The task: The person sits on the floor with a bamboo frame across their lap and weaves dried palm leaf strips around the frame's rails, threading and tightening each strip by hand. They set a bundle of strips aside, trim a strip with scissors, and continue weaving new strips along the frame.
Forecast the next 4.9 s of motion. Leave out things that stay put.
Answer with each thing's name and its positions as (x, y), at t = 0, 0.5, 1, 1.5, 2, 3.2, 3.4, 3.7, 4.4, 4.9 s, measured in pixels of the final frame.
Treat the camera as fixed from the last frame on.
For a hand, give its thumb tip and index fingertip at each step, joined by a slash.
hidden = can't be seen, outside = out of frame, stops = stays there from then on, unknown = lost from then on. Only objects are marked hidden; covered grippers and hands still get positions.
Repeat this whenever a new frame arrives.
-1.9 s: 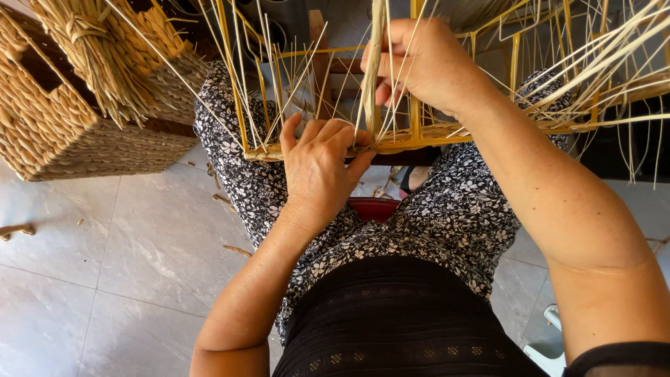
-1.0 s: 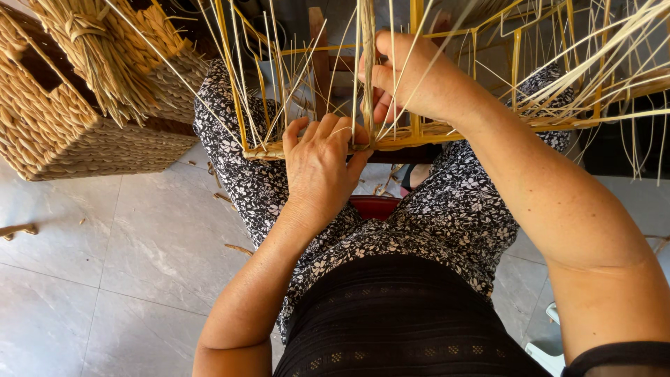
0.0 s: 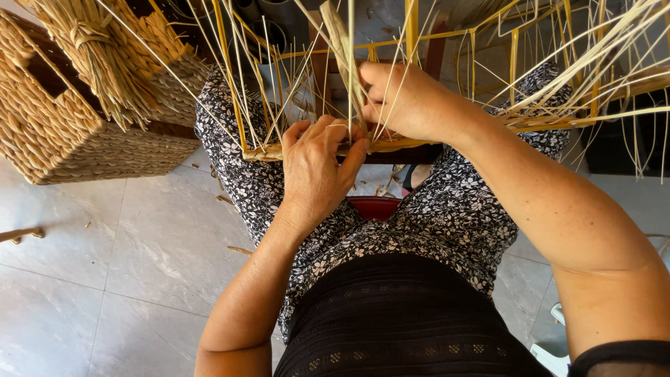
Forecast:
yellow basket frame with pale spokes: (414, 67) (412, 68) (412, 64) (411, 62) (413, 60) (413, 53) (414, 53) (414, 54) (413, 57) (414, 60)
long dried palm leaf strip: (344, 58) (345, 69) (432, 260) (505, 261) (530, 196) (329, 26) (354, 21) (362, 23) (386, 59) (394, 60)
left hand: (366, 140)/(358, 137) (362, 135)/(353, 139) (364, 135)/(356, 140) (363, 132)/(353, 137) (359, 144)/(363, 136) (364, 122)/(357, 118) (365, 119)/(359, 115) (367, 118)/(354, 104) (366, 135)/(363, 137) (378, 148)/(363, 140)
right hand: (366, 111)/(362, 89) (370, 157)/(374, 149) (467, 312)/(483, 308) (409, 192)/(402, 188) (510, 190)/(486, 188) (381, 135)/(378, 131) (398, 124)/(387, 113) (397, 80)/(358, 80) (390, 56)/(386, 60) (393, 73)/(391, 77)

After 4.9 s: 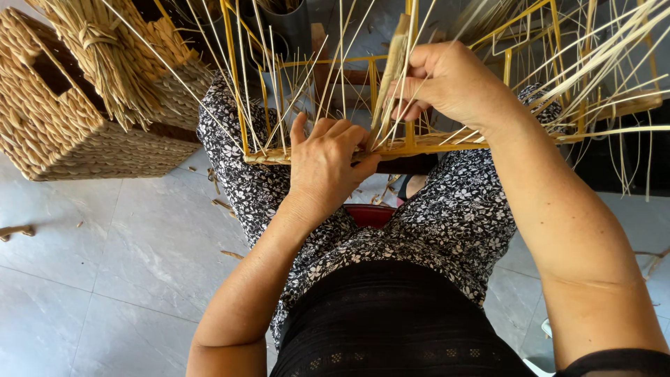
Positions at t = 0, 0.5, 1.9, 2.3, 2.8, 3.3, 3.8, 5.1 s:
long dried palm leaf strip: (393, 73) (390, 74) (453, 251) (465, 266) (435, 266) (439, 40) (444, 64) (393, 85)
left hand: (375, 157)/(361, 148) (370, 160)/(357, 149) (367, 141)/(357, 144) (366, 136)/(356, 139) (371, 143)/(365, 144) (379, 150)/(359, 143) (380, 122)/(364, 135) (375, 158)/(362, 148)
right hand: (391, 85)/(389, 89) (391, 85)/(382, 82) (531, 308)/(535, 321) (392, 186)/(385, 179) (398, 246)/(394, 239) (422, 104)/(408, 86) (399, 114)/(384, 99) (398, 51)/(389, 61)

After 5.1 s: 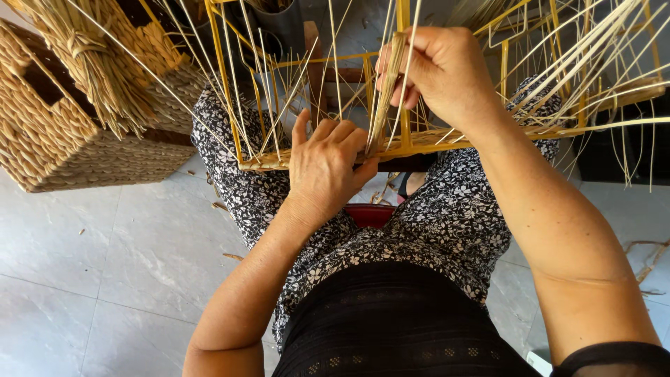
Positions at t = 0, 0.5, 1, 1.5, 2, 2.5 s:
long dried palm leaf strip: (388, 84) (380, 89) (388, 101) (452, 258) (519, 203) (519, 130)
left hand: (373, 159)/(359, 149) (365, 158)/(358, 140) (372, 148)/(358, 147) (373, 145)/(359, 150) (376, 148)/(365, 144) (383, 154)/(369, 149)
right hand: (393, 48)/(384, 59) (377, 68)/(371, 79) (386, 182)/(389, 166) (518, 302)/(522, 315) (428, 178)/(418, 176) (415, 147)/(402, 134)

